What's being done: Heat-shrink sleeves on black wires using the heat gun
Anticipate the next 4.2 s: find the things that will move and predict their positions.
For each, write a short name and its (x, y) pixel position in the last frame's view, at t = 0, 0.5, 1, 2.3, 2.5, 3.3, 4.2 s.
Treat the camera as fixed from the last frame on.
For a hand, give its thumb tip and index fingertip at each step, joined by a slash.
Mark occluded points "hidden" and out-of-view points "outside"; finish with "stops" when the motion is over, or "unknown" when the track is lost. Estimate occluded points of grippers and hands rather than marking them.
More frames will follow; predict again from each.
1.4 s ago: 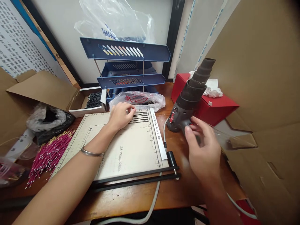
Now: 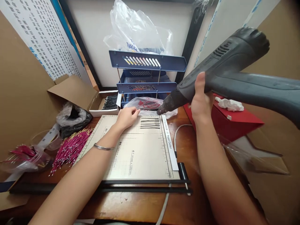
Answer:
dark gray heat gun: (220, 69) (212, 72) (213, 69) (212, 70) (214, 68) (209, 65) (208, 68)
left hand: (140, 110)/(136, 117) (139, 110)/(137, 116) (141, 113)/(136, 117) (139, 111)/(132, 116) (141, 113)/(132, 119) (142, 114)/(130, 119) (128, 106)/(120, 114)
right hand: (198, 76)/(197, 72) (187, 77)/(191, 73) (188, 75)/(192, 73) (186, 76)/(193, 69) (187, 75)/(193, 67) (187, 73)/(190, 68) (192, 73)/(192, 69)

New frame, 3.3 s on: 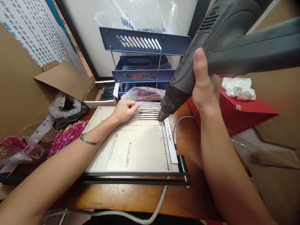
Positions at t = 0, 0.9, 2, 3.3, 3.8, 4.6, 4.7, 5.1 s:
dark gray heat gun: (220, 43) (220, 47) (221, 50) (224, 48) stops
left hand: (140, 105)/(127, 110) (125, 96)/(116, 105) (143, 114)/(142, 101) (142, 109)/(145, 104) (145, 115)/(150, 113) (145, 114)/(150, 112) (145, 114)/(150, 112) (143, 109)/(147, 106)
right hand: (194, 51)/(196, 47) (200, 50)/(199, 49) (194, 53)/(200, 47) (197, 56)/(206, 50) (195, 56)/(204, 48) (193, 59)/(203, 47) (193, 59)/(204, 49) (198, 55)/(206, 48)

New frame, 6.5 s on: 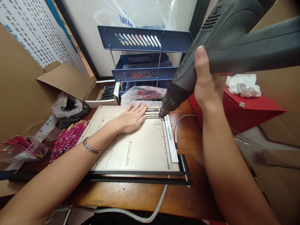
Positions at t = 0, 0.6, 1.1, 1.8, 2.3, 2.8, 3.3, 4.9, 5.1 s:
dark gray heat gun: (224, 41) (229, 43) (233, 39) (230, 42) (229, 48) (233, 38) (237, 32) (215, 88) (211, 100)
bunch of short black sleeved wires: (151, 113) (149, 113) (151, 113) (152, 114) (152, 118) (148, 118) (150, 118) (147, 122) (147, 122)
left hand: (147, 116)/(148, 106) (140, 109)/(148, 104) (153, 120)/(149, 106) (153, 121)/(148, 107) (150, 118)/(148, 108) (139, 106)/(136, 112) (146, 114)/(144, 104) (183, 138)/(163, 145) (204, 176)/(182, 189)
right hand: (196, 50)/(200, 42) (200, 50)/(210, 40) (206, 45)/(211, 41) (198, 51)/(206, 39) (201, 51)/(209, 40) (205, 43)/(207, 40) (208, 40)/(210, 35) (220, 106)/(211, 88) (213, 109)/(209, 95)

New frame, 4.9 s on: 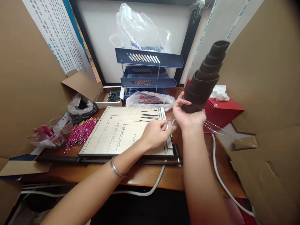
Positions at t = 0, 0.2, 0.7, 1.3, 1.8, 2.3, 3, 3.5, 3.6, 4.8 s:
dark gray heat gun: (198, 94) (197, 103) (195, 106) stops
bunch of short black sleeved wires: (150, 116) (150, 116) (150, 116) (150, 116) (150, 116) (150, 116) (152, 117) (151, 117) (151, 117) (143, 130)
left hand: (176, 129)/(161, 134) (189, 151)/(174, 163) (195, 156)/(184, 150) (207, 163)/(183, 159) (193, 144)/(187, 134) (151, 118)/(146, 118) (149, 114)/(149, 116) (149, 112)/(148, 112) (149, 112)/(149, 112) (143, 144)/(139, 141)
right hand: (202, 107)/(194, 94) (199, 110)/(195, 99) (195, 113)/(191, 102) (191, 83)/(175, 92) (176, 80)/(171, 87) (163, 107)/(163, 106) (158, 115)/(161, 108) (159, 116)/(162, 108) (159, 116)/(162, 108) (156, 128)/(152, 124)

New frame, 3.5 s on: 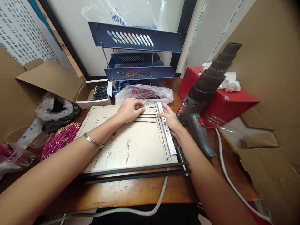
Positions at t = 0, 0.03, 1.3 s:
bunch of short black sleeved wires: (147, 116) (147, 116) (139, 135)
left hand: (144, 109)/(144, 109) (144, 109)/(144, 110) (140, 152)/(135, 148)
right hand: (156, 114)/(159, 103) (156, 114)/(159, 103) (154, 129)/(149, 124)

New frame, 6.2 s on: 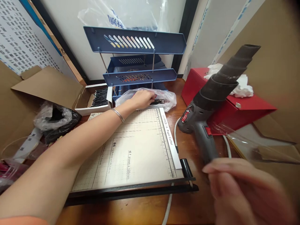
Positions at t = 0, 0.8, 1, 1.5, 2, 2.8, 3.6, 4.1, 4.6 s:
small bunch of thin black wires: hidden (149, 129) (149, 129) (149, 129) (149, 129) (150, 128) (151, 128) (155, 130) (153, 130)
left hand: (153, 100)/(153, 102) (151, 102)/(155, 105) (154, 108)/(155, 108) (152, 106)/(154, 107) (152, 102)/(151, 104) (147, 120)/(147, 122) (147, 121)/(148, 125) (149, 128)/(150, 129) (148, 127)/(150, 128)
right hand: (207, 175)/(203, 168) (175, 163)/(177, 151) (174, 161)/(177, 150) stops

